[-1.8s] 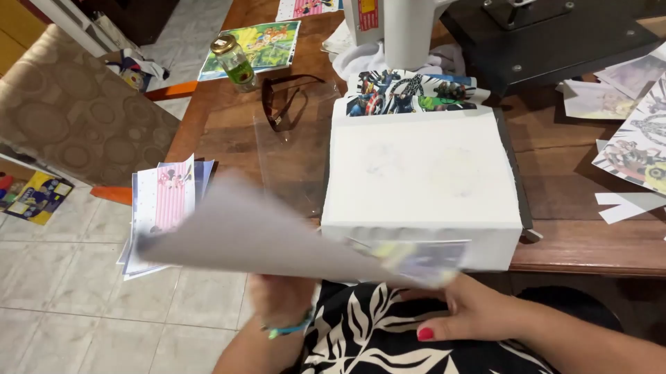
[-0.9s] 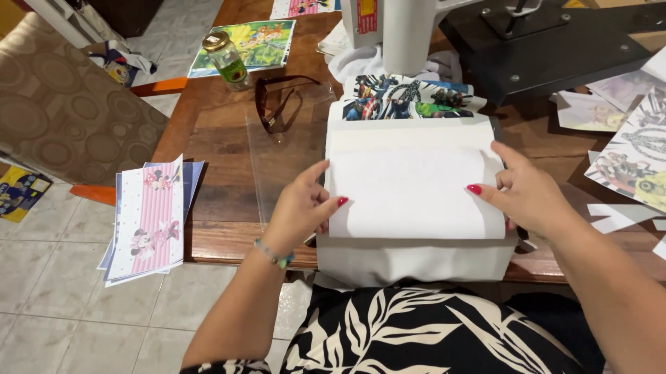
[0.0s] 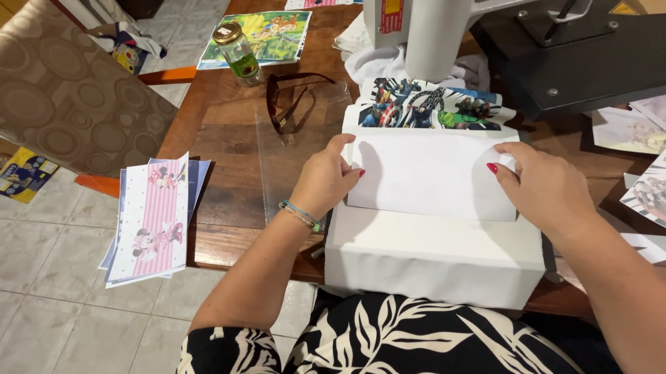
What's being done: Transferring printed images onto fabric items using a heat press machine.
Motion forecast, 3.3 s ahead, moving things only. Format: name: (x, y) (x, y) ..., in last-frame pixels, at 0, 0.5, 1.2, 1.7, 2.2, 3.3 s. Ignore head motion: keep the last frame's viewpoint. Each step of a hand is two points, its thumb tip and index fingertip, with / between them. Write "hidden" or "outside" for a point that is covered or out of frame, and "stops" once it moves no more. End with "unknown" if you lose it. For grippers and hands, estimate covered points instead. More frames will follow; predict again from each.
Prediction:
left hand: (357, 173)/(353, 140) (358, 173)/(356, 149) (358, 173)/(359, 162) (359, 172)/(359, 163) (358, 172)/(367, 152) (371, 182)/(369, 157)

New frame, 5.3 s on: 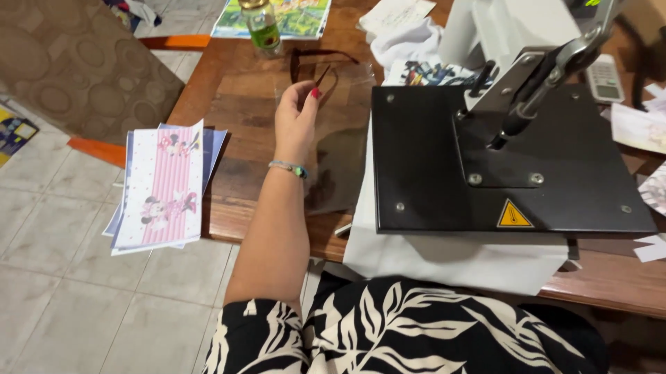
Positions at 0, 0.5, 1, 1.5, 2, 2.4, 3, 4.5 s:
black heat press upper plate with handle: hidden hidden (491, 208) (424, 131) (460, 144) (486, 144) (446, 173) (446, 173)
left hand: (315, 90)/(312, 81) (315, 98)/(314, 92) (402, 59)/(404, 37) outside/(662, 237) (544, 290)/(529, 216) (515, 226)/(531, 194) (296, 104)/(297, 120) (299, 103)/(296, 122)

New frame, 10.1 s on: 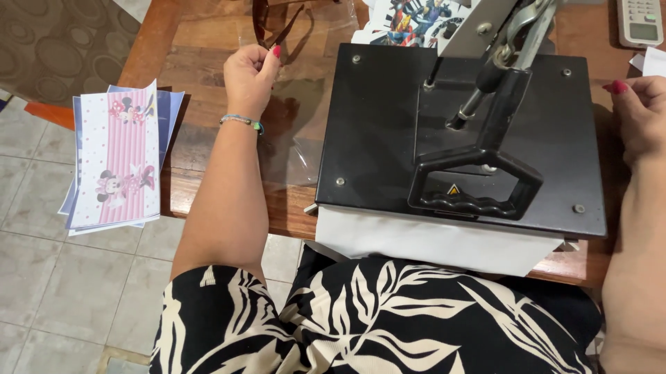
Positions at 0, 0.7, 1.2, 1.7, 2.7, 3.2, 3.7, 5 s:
left hand: (276, 51)/(268, 76) (275, 50)/(267, 75) (275, 50)/(267, 74) (276, 51)/(268, 75) (277, 81)/(306, 46) (282, 70)/(290, 58) (288, 78)/(297, 71) (290, 79)/(299, 73)

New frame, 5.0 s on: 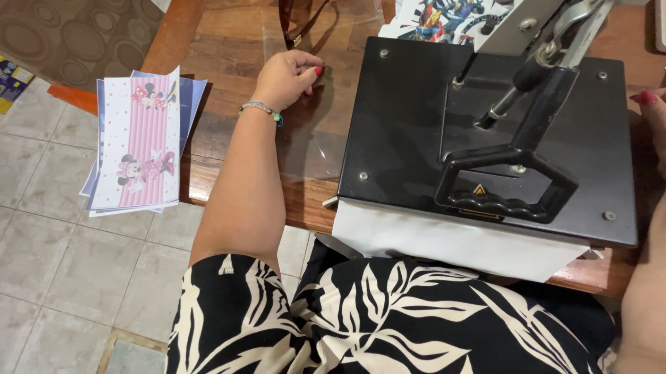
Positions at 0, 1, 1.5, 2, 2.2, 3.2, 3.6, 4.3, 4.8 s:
left hand: (313, 72)/(322, 66) (303, 71)/(326, 39) (291, 61)/(304, 22) (314, 75)/(325, 68) stops

